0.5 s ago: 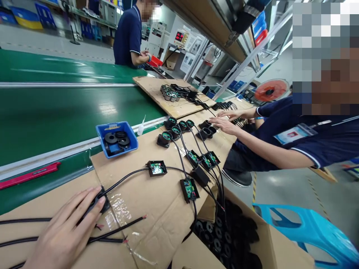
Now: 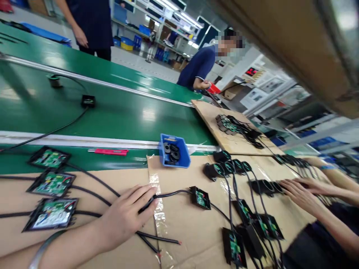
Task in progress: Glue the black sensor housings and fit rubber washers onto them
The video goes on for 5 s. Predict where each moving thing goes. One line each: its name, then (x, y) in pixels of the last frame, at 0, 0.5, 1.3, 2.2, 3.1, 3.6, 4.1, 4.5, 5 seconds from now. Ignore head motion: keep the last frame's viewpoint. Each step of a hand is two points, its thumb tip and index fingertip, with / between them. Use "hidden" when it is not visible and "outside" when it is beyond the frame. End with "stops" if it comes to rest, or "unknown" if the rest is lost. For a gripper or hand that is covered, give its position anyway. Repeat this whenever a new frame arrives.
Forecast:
black sensor housing with cable and circuit box: (147, 203) (145, 199) (147, 199) (149, 187) outside outside outside outside outside
left hand: (144, 207)/(157, 203) (147, 209)/(156, 204) (144, 186)/(152, 185) (155, 197)/(154, 190) outside outside outside outside outside

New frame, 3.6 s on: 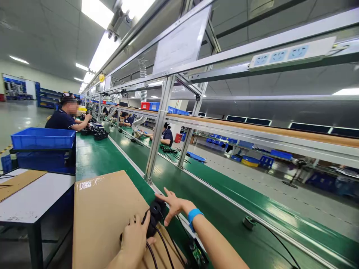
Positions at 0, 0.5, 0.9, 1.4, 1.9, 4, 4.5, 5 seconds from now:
black sensor housing with cable and circuit box: (144, 229) (144, 215) (136, 180) (132, 175) (137, 177) hidden hidden hidden
bunch of black sensor housings with cables: (157, 211) (156, 209) (145, 187) (144, 182) (142, 184) hidden hidden hidden
left hand: (147, 239)/(149, 213) (142, 222)/(148, 206) (140, 185)/(142, 178) (131, 181)/(130, 175) (141, 175)/(139, 172) unknown
right hand: (168, 230)/(155, 195) (157, 213)/(157, 204) (143, 188)/(149, 189) (148, 188)/(151, 181) (144, 186)/(148, 181) unknown

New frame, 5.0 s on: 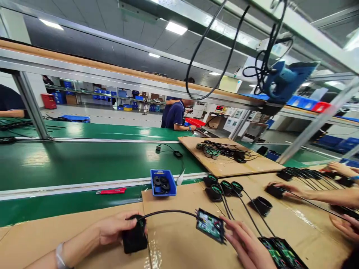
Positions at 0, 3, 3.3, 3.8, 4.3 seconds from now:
black sensor housing with cable and circuit box: (135, 233) (137, 216) (140, 217) (143, 214) (143, 214)
small white glue bottle: (180, 179) (177, 205) (174, 206) (172, 214) (168, 219)
left hand: (142, 226)/(145, 223) (148, 233)/(146, 211) (146, 235)/(148, 215) (142, 234)/(150, 214) (145, 233)/(151, 215)

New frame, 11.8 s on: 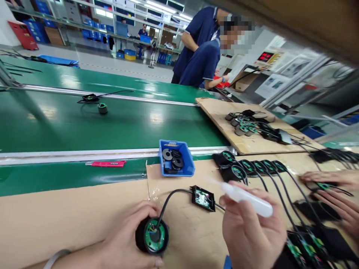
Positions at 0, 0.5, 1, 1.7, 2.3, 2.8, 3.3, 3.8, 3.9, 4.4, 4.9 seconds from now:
black sensor housing with cable and circuit box: (153, 235) (137, 211) (140, 213) (139, 215) (137, 217) (131, 220) (137, 216) (141, 213) (141, 212) stops
small white glue bottle: (247, 199) (200, 152) (197, 155) stops
black rubber washer: hidden hidden hidden hidden hidden (146, 209) (134, 214) (141, 211) stops
left hand: outside/(157, 222) (142, 219)/(146, 199) (145, 227)/(146, 204) (157, 240)/(146, 206) (141, 202)/(143, 202) (154, 242)/(153, 187) (132, 218)/(143, 203) (146, 221)/(147, 217) stops
right hand: (241, 198)/(249, 195) (197, 146)/(197, 147) (185, 176)/(184, 173) (171, 166)/(167, 167) (157, 163)/(164, 168) (149, 219)/(148, 227) (155, 215)/(156, 209) (163, 209)/(159, 218) (164, 209)/(158, 217) (165, 212)/(158, 217) (167, 212)/(157, 212)

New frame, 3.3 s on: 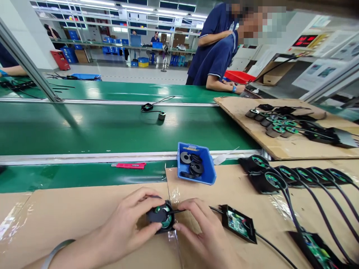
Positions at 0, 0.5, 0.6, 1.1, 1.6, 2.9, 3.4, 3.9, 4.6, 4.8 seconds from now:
black sensor housing with cable and circuit box: (160, 217) (164, 214) (165, 214) (165, 214) (167, 213) (163, 215) (164, 216) (164, 214) (152, 256) (152, 262)
black rubber washer: (158, 215) (164, 212) (165, 212) (165, 213) (166, 212) (164, 210) (165, 211) (160, 227) (152, 254) (152, 258)
left hand: (156, 218)/(167, 205) (171, 223)/(171, 219) (170, 222)/(171, 220) (170, 225)/(171, 220) (171, 223)/(171, 219) (170, 205)/(174, 206) (177, 210)/(174, 205) (180, 202)/(176, 199) (151, 248)/(158, 230) (152, 253)/(159, 236)
right hand: (178, 219)/(179, 213) (186, 214)/(182, 222) (187, 214)/(182, 221) (188, 217)/(181, 221) (191, 217)/(180, 216) (176, 228)/(170, 219) unknown

